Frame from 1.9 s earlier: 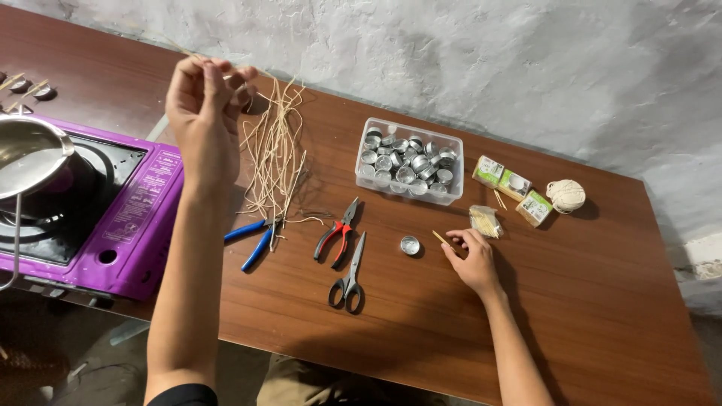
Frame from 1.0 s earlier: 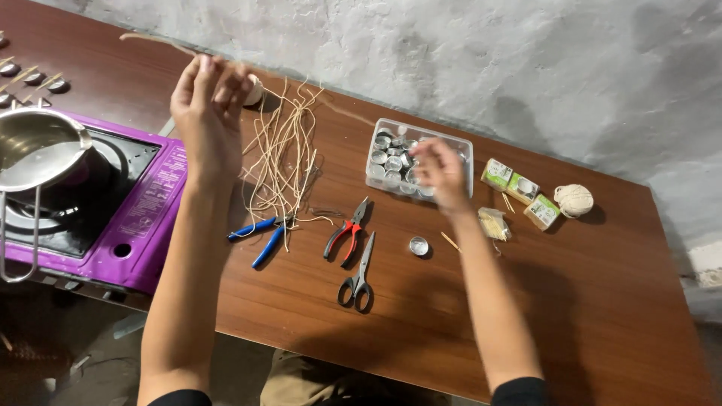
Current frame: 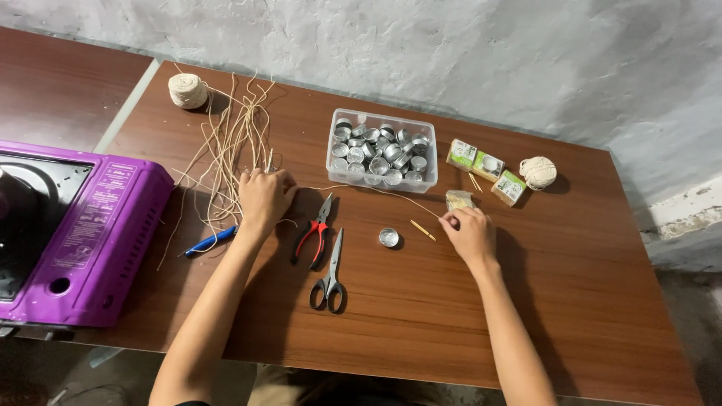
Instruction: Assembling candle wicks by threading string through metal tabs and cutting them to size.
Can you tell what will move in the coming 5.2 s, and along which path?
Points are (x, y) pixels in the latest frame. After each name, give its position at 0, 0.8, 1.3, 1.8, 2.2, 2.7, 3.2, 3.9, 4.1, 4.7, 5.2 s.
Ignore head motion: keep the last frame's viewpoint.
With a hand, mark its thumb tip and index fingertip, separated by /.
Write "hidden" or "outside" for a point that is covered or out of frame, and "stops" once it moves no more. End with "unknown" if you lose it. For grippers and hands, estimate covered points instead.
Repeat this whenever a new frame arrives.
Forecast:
long strand of wick string: (378, 191) (379, 191) (379, 191) (379, 191) (379, 191) (379, 191) (379, 191) (379, 191) (379, 191) (383, 193) (403, 195)
wooden toothpick wick holder: (423, 230) (417, 233) (415, 234) (413, 237) (412, 239) (410, 239) (412, 237) (396, 242) (422, 228) (422, 234) (422, 234)
black-handled scissors: (332, 276) (332, 276) (332, 276) (344, 271) (346, 271) (352, 274) (353, 273) (355, 275) (355, 275) (351, 271) (361, 276)
red-handled needle-nose pliers: (317, 227) (319, 226) (305, 250) stops
left hand: (294, 190)/(287, 185) (324, 254)/(310, 228) (344, 307)/(335, 273) (361, 299)/(346, 266) (362, 308)/(342, 270) (362, 310)/(348, 271) (361, 289)/(347, 260) (395, 239)/(393, 236) (347, 221)/(350, 213) (281, 189)/(281, 183) (317, 177)/(317, 168)
right hand: (441, 221)/(444, 222) (419, 238)/(419, 235) (417, 237)/(419, 236) (413, 239)/(416, 235) (410, 246)/(416, 238) (416, 245)/(418, 247) (416, 243)/(417, 244) (393, 247)/(392, 240) (425, 235)/(425, 232) (339, 296)/(355, 276) (368, 294)/(373, 291)

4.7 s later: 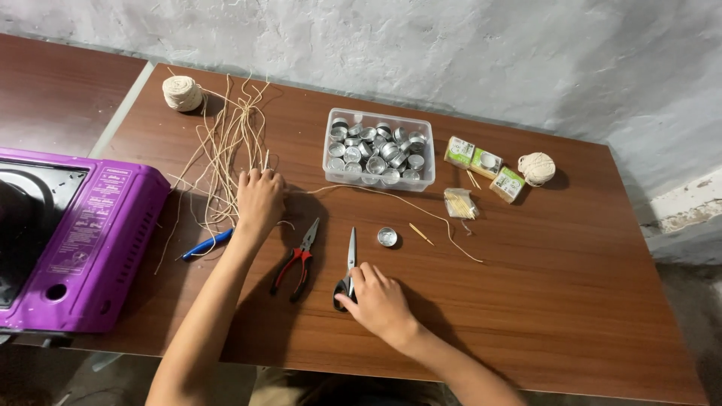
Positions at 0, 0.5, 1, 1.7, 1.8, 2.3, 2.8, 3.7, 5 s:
long strand of wick string: (381, 193) (401, 195) (401, 202) (403, 203) (404, 201) (405, 206) (396, 198) (404, 208) (414, 210)
black-handled scissors: (350, 273) (360, 278) (377, 267) (369, 252) (369, 251) (366, 251) (369, 253) (366, 246) (354, 242)
left hand: (279, 191)/(278, 185) (313, 179)/(313, 170) (308, 195)/(315, 189) (303, 218)/(298, 211) (303, 216)/(298, 208) (307, 209)/(302, 205) (305, 202)/(310, 198) (321, 202)/(321, 197) (334, 218)/(336, 216)
right hand: (337, 298)/(354, 277) (367, 295)/(372, 293) (380, 285)/(375, 272) (373, 269)/(364, 255) (373, 268)/(363, 255) (371, 270)/(362, 257) (373, 269)/(363, 257) (366, 266)/(362, 257) (345, 258)/(345, 249)

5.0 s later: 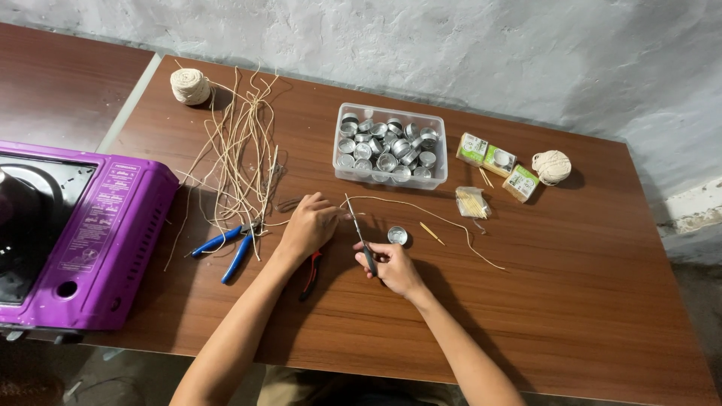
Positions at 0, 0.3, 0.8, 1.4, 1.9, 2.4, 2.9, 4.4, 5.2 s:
long strand of wick string: (424, 210) (424, 210) (425, 210) (410, 203) (411, 202) (414, 209) stops
wooden toothpick wick holder: (431, 232) (431, 232) (431, 232) (431, 232) (431, 232) (431, 232) (431, 232) (394, 251) (393, 251)
black-handled scissors: (363, 241) (364, 243) (364, 243) (378, 250) (378, 253) (378, 252) (378, 251) (375, 256) (375, 256)
short piece of wick: hidden hidden (354, 186) (354, 186) (354, 186) hidden hidden (392, 238) (390, 237)
left hand: (342, 217)/(344, 215) (347, 217)/(346, 216) (346, 215)/(345, 212) (319, 209)/(315, 207) (358, 195)/(352, 184) (351, 190)/(347, 188) (353, 185)/(350, 181) (394, 240)/(394, 232) (393, 240)/(393, 228)
right hand: (354, 258)/(353, 249) (356, 256)/(353, 251) (355, 259)/(352, 252) (385, 270)/(379, 248) (389, 272)/(387, 254) (388, 272)/(386, 253) (389, 270)/(388, 253) (395, 253)/(390, 247) (397, 249)/(391, 245)

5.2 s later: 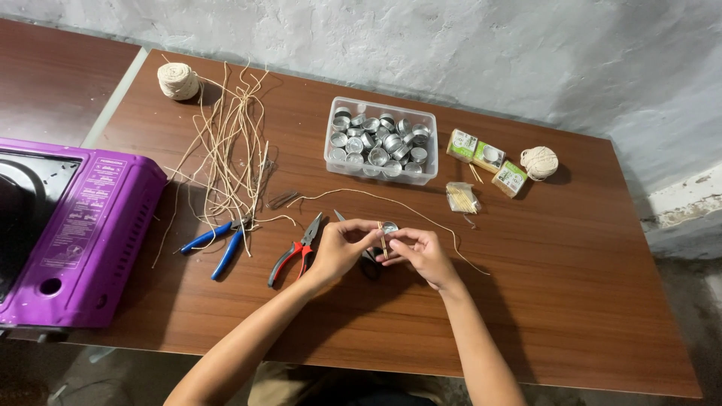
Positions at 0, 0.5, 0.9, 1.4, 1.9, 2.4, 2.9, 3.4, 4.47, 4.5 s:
left hand: (384, 234)/(384, 222) (384, 233)/(380, 224) (384, 237)/(380, 224) (384, 242)/(382, 232) (381, 242)/(377, 235) (358, 235)/(359, 231) (372, 237)/(367, 237) (382, 243)/(381, 235) stops

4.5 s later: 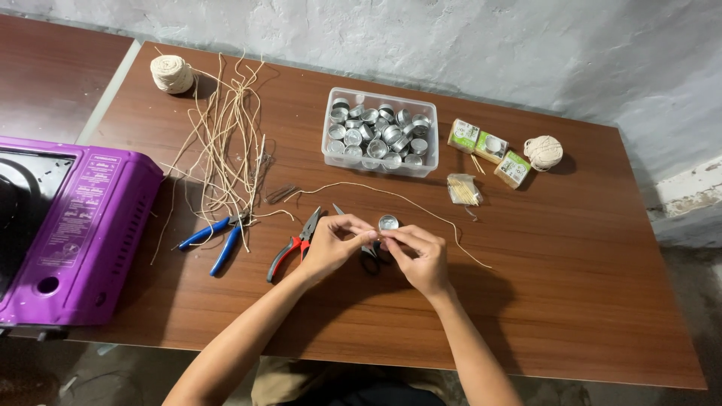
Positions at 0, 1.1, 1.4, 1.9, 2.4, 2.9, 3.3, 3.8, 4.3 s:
wooden toothpick wick holder: (379, 233) (382, 233) (382, 232) (383, 231) (382, 231) (382, 230) (382, 227) (383, 228) (394, 221)
left hand: (378, 237)/(378, 231) (379, 237)/(380, 231) (379, 235)/(379, 229) (378, 234)/(378, 226) (379, 234)/(380, 228) (380, 233)/(380, 225) (376, 227)/(373, 223) (382, 231)/(377, 226) (386, 222)/(381, 218)
right hand: (385, 238)/(379, 233) (387, 233)/(380, 229) (387, 231)/(382, 228) (387, 231)/(382, 226) (384, 233)/(380, 228) (385, 232)/(381, 228) (387, 233)/(383, 224) (387, 232)/(384, 229) (407, 225)/(401, 222)

